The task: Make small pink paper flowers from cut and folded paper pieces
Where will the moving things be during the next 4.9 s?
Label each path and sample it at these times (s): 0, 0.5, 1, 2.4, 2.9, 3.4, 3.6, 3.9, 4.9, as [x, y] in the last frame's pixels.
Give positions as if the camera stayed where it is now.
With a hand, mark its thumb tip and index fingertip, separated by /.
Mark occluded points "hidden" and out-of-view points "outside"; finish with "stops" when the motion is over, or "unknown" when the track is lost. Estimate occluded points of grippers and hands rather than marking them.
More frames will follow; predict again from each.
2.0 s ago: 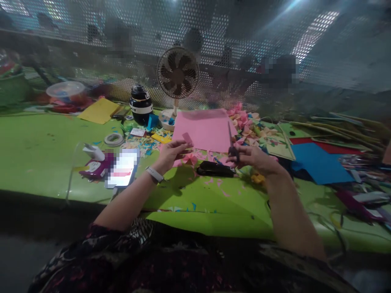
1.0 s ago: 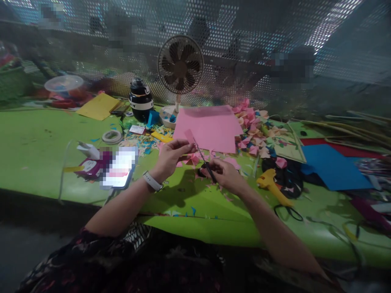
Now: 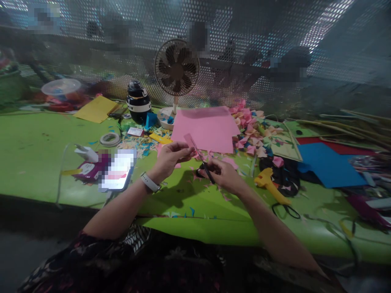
small pink paper piece: [189, 141] [189, 140] [190, 143] [192, 147] [194, 149] [193, 149] stops
left hand: [195, 149]/[189, 148] [194, 150]/[188, 148] [193, 149]/[187, 148] [192, 145]/[189, 149] [193, 147]/[190, 151] [191, 145]/[188, 149] [192, 145]/[188, 149] [193, 147]/[190, 151] [192, 152]/[197, 146]

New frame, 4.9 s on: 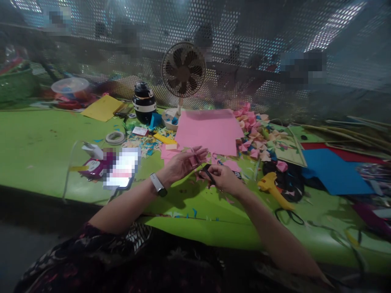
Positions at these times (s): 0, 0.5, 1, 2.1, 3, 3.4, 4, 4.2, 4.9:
black-handled scissors: [207, 169] [222, 159] [237, 158] [240, 164] stops
small pink paper piece: [197, 153] [194, 154] [189, 154] [193, 149] [198, 150] [201, 150] [189, 144] stops
thin blue-handled metal tool: hidden hidden hidden hidden hidden hidden [224, 153] [223, 152] [197, 149]
left hand: [196, 153]/[201, 147] [194, 152]/[197, 147] [189, 147]/[193, 149] [191, 143]/[195, 144] [195, 148]/[194, 147] [198, 151]/[195, 152] [189, 143]/[187, 145] stops
right hand: [198, 174]/[205, 179] [219, 159]/[216, 167] [233, 160]/[237, 163] [193, 154]/[195, 158] [202, 156]/[202, 158] [205, 154]/[207, 157] [222, 164]/[225, 165] [223, 165]/[225, 165] [201, 158]/[203, 157]

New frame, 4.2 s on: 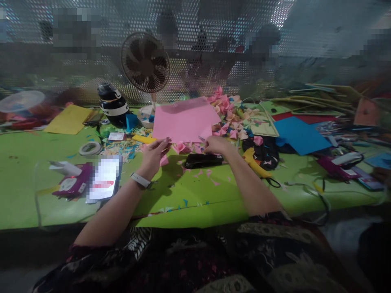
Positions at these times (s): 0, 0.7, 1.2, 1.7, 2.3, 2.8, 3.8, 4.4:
small pink paper piece: [169, 140] [168, 139] [171, 136] [174, 133] [174, 133] [175, 136] [170, 136] [173, 139]
thin blue-handled metal tool: [204, 140] [176, 143] [177, 142] [178, 144] [179, 144] [180, 145] [176, 143] [176, 145]
right hand: [206, 152]/[208, 151] [181, 150]/[184, 149] [183, 149]/[185, 148] [183, 150]/[185, 149] [184, 151]/[184, 150] [187, 153]/[185, 152] [178, 147]/[176, 149] [174, 152]/[175, 153]

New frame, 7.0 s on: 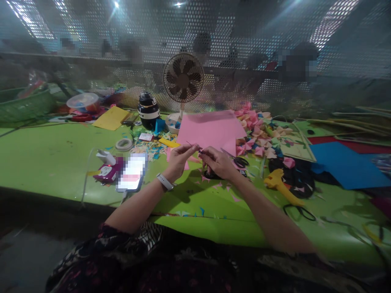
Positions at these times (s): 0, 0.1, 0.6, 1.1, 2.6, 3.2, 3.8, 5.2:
small pink paper piece: [199, 147] [199, 147] [199, 146] [196, 146] [199, 155] [203, 155] [205, 153] [201, 150]
thin blue-handled metal tool: [201, 151] [201, 151] [202, 151] [201, 151] [210, 150] [216, 145] [221, 146] [207, 150]
left hand: [198, 148]/[195, 148] [198, 148]/[195, 149] [195, 146]/[194, 145] [191, 142]/[189, 142] [200, 147]/[195, 157] [199, 150]/[193, 160] [206, 158]/[205, 159] [200, 148]/[199, 149]
right hand: [198, 156]/[200, 157] [199, 155]/[200, 158] [200, 153]/[201, 159] [200, 156]/[202, 160] [200, 158]/[202, 158] [209, 155]/[209, 155] [207, 148]/[210, 150] [205, 150]/[209, 160]

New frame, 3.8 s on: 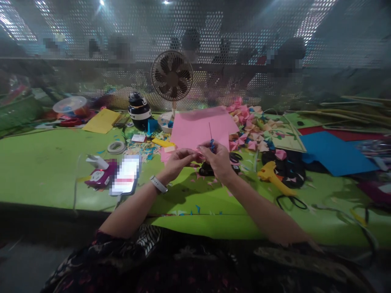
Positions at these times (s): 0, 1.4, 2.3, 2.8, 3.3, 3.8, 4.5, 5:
small pink paper piece: [197, 151] [193, 148] [193, 149] [194, 150] [192, 139] [191, 142] stops
thin blue-handled metal tool: [212, 142] [199, 148] [197, 150] [198, 151] [193, 147] stops
left hand: [198, 155]/[198, 157] [191, 147]/[191, 147] [192, 148]/[191, 150] [192, 149]/[191, 150] [190, 147]/[188, 146] [190, 147]/[187, 148] stops
right hand: [199, 146]/[202, 148] [197, 148]/[202, 158] [196, 151]/[200, 161] [195, 152]/[196, 162] [194, 150]/[192, 152] [192, 152]/[190, 151] [191, 154]/[189, 153] [191, 156]/[190, 151]

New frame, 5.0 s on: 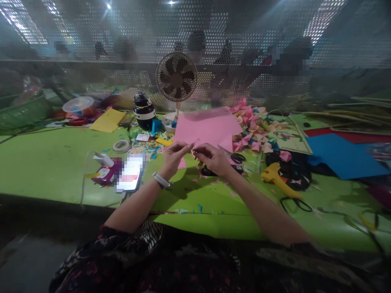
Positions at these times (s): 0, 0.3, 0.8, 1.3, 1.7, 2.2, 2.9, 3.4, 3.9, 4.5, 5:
small pink paper piece: [195, 144] [194, 142] [194, 142] [194, 145] [193, 144] [188, 142] [200, 150] [199, 151] [198, 151] [188, 144] [184, 142]
thin blue-handled metal tool: [195, 150] [196, 148] [197, 147] [198, 148] [198, 147] [220, 146] hidden hidden hidden hidden hidden
left hand: [193, 146]/[190, 149] [192, 146]/[191, 146] [194, 146]/[190, 148] [195, 148]/[192, 148] [193, 145]/[190, 146] [188, 141]/[185, 143] [200, 154]/[199, 153] [200, 155]/[199, 154] [198, 151]/[197, 154] [186, 139]/[187, 143] [183, 138]/[185, 142]
right hand: [194, 155]/[193, 151] [196, 153]/[194, 151] [197, 152]/[194, 151] [198, 149]/[198, 156] [199, 149]/[199, 156] [217, 148]/[215, 148] [203, 153]/[199, 148] [202, 152]/[199, 152] [202, 152]/[199, 152] [197, 157]/[195, 158] [197, 163]/[195, 167]

